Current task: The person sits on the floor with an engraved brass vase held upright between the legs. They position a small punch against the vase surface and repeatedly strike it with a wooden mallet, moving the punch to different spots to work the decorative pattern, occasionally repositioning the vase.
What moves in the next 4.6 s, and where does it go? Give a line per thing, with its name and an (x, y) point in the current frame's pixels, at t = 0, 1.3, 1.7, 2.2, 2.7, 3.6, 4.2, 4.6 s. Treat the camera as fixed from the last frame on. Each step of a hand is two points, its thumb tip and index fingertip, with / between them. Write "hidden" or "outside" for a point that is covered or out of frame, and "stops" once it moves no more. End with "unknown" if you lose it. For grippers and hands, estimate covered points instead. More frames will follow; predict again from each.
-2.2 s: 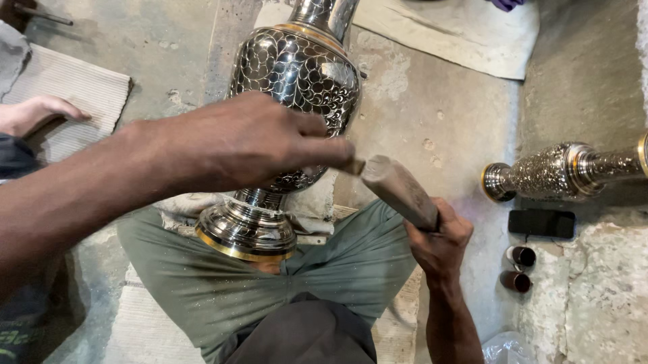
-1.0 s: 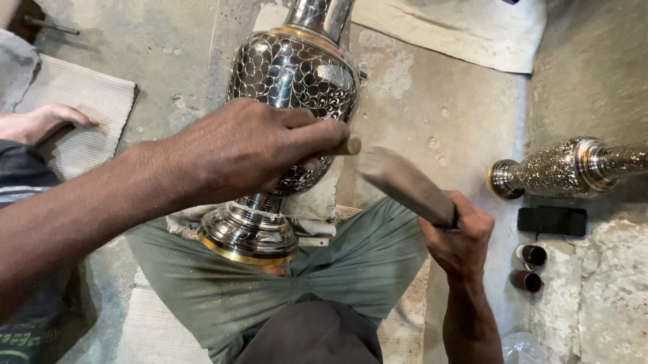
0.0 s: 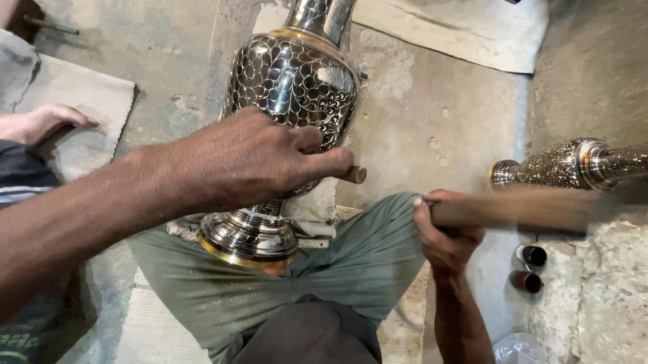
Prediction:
wooden mallet stick: (496, 211) (404, 195) (499, 218) (469, 201) (521, 139) (409, 128) (398, 136) (407, 134)
small metal punch: (346, 173) (344, 168) (343, 165) (341, 163) (271, 126) (296, 134) (290, 140) (301, 136)
left hand: (312, 164)/(360, 157) (313, 154)/(349, 161) (305, 164)/(351, 150) (290, 160)/(351, 151) (282, 148)/(276, 125) (279, 157)/(296, 117) (270, 153)/(299, 111) (264, 155)/(305, 111)
right hand: (422, 202)/(435, 198) (418, 210)/(428, 202) (417, 204)/(427, 201) (419, 208)/(428, 204) (444, 216)/(468, 192) (465, 153)/(470, 136) (455, 157)/(460, 143) (459, 160)/(463, 146)

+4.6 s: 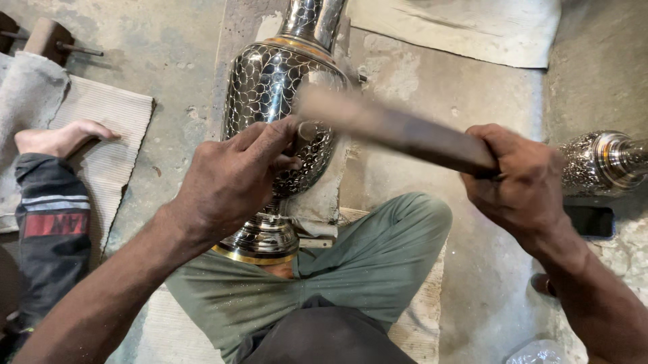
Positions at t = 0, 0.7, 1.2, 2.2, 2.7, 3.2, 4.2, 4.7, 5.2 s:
wooden mallet stick: (407, 133) (402, 146) (432, 180) (391, 175) (433, 163) (393, 181) (406, 181) (410, 126) (297, 153)
small metal punch: (300, 139) (290, 150) (292, 167) (298, 172) (302, 175) hidden hidden (237, 161) hidden
left hand: (266, 158)/(301, 114) (262, 160)/(298, 115) (267, 175)/(290, 146) (291, 185)/(298, 158) (277, 182)/(297, 159) (281, 180)/(300, 153) (288, 175)/(308, 144) (267, 167)/(240, 152) (257, 177)/(248, 161)
right hand: (461, 157)/(464, 143) (476, 154)/(474, 145) (451, 179)/(462, 165) (450, 160)/(456, 160) (441, 178)/(453, 160) (450, 171)/(457, 165) (465, 169)/(468, 162) (465, 153)/(473, 130) (426, 93)/(426, 70)

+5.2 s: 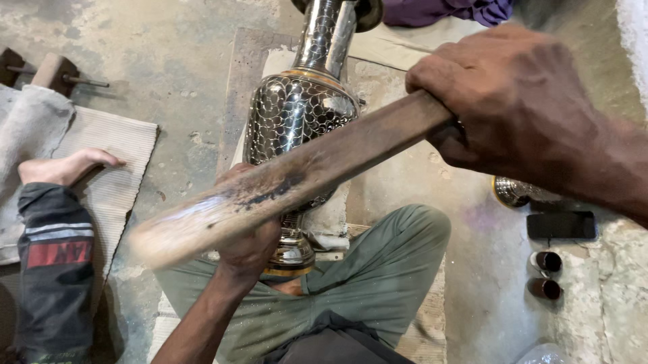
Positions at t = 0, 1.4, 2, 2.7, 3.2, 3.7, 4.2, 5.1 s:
wooden mallet stick: (314, 170) (333, 141) (341, 143) (349, 189) (342, 188) (326, 190) (344, 181) (337, 187)
left hand: (273, 194)/(265, 179) (272, 190)/(256, 174) (275, 192)/(254, 172) (294, 219)/(277, 185) (269, 217)/(261, 200) (259, 219)/(263, 206) (261, 218)/(256, 201) (266, 223)/(261, 211)
right hand: (428, 113)/(428, 94) (427, 81)/(450, 81) (443, 103)/(454, 88) (476, 152)/(476, 117) (456, 135)/(464, 122) (456, 146)/(459, 137) (459, 143)/(476, 134) (439, 132)/(458, 132)

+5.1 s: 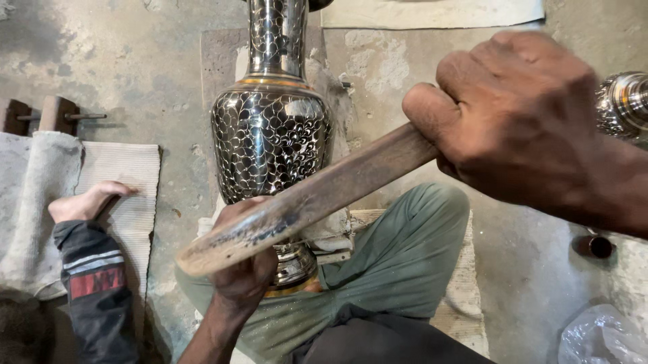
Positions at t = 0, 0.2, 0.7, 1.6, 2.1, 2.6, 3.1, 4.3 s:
wooden mallet stick: (324, 192) (301, 192) (330, 186) (295, 187) (320, 189) (283, 180) (305, 198) (262, 153)
left hand: (270, 231)/(260, 221) (268, 227)/(261, 216) (276, 206)/(254, 187) (271, 220)/(255, 210) (270, 210)/(251, 192) (258, 214)/(244, 193) (274, 213)/(275, 206) (277, 183)/(249, 166)
right hand: (426, 112)/(448, 109) (398, 142)/(407, 123) (468, 135)/(470, 89) (440, 101)/(447, 98) (415, 114)/(446, 101) (433, 125)/(437, 119) (419, 123)/(425, 111) (387, 87)/(381, 74)

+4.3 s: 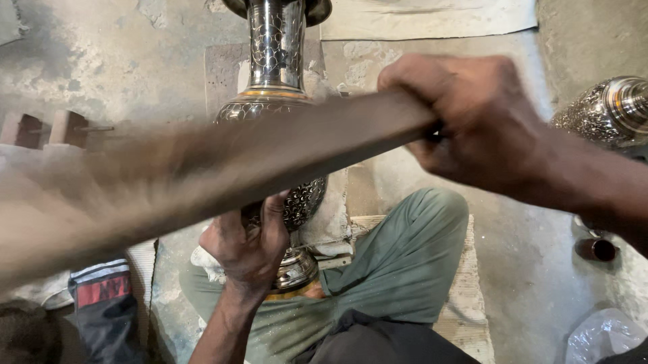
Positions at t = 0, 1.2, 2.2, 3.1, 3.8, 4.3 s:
wooden mallet stick: (263, 160) (275, 171) (299, 133) (258, 112) (291, 134) (272, 137)
left hand: (278, 190)/(251, 173) (279, 196)/(261, 181) (277, 179)/(254, 161) (278, 173)/(247, 150) (280, 173)/(270, 158) (282, 181)/(258, 156)
right hand: (381, 95)/(376, 83) (399, 108)/(410, 111) (456, 92)/(443, 70) (403, 104)/(407, 89) (427, 89)/(428, 83) (421, 98)/(430, 100)

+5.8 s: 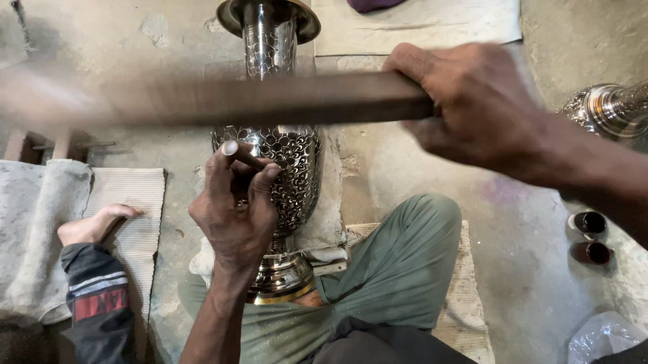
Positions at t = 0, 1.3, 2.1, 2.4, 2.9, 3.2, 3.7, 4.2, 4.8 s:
wooden mallet stick: (263, 99) (299, 121) (285, 86) (389, 40) (244, 62) (275, 107) (275, 110) (258, 92) (464, 73)
small metal punch: (247, 158) (256, 165) (244, 151) (248, 148) (248, 149) (252, 151) (256, 151) (252, 147) (187, 225)
left hand: (272, 167)/(237, 139) (274, 168)/(253, 141) (268, 160)/(246, 137) (266, 158)/(225, 135) (267, 159)/(223, 134) (271, 157)/(242, 123) (272, 159)/(248, 125) (269, 159)/(251, 134) (218, 221)/(202, 210)
right hand: (406, 105)/(396, 85) (420, 89)/(431, 91) (417, 101)/(416, 67) (380, 101)/(389, 62) (386, 101)/(383, 70) (397, 86)/(396, 74) (385, 78)/(388, 77) (386, 99)/(377, 78) (457, 144)/(470, 126)

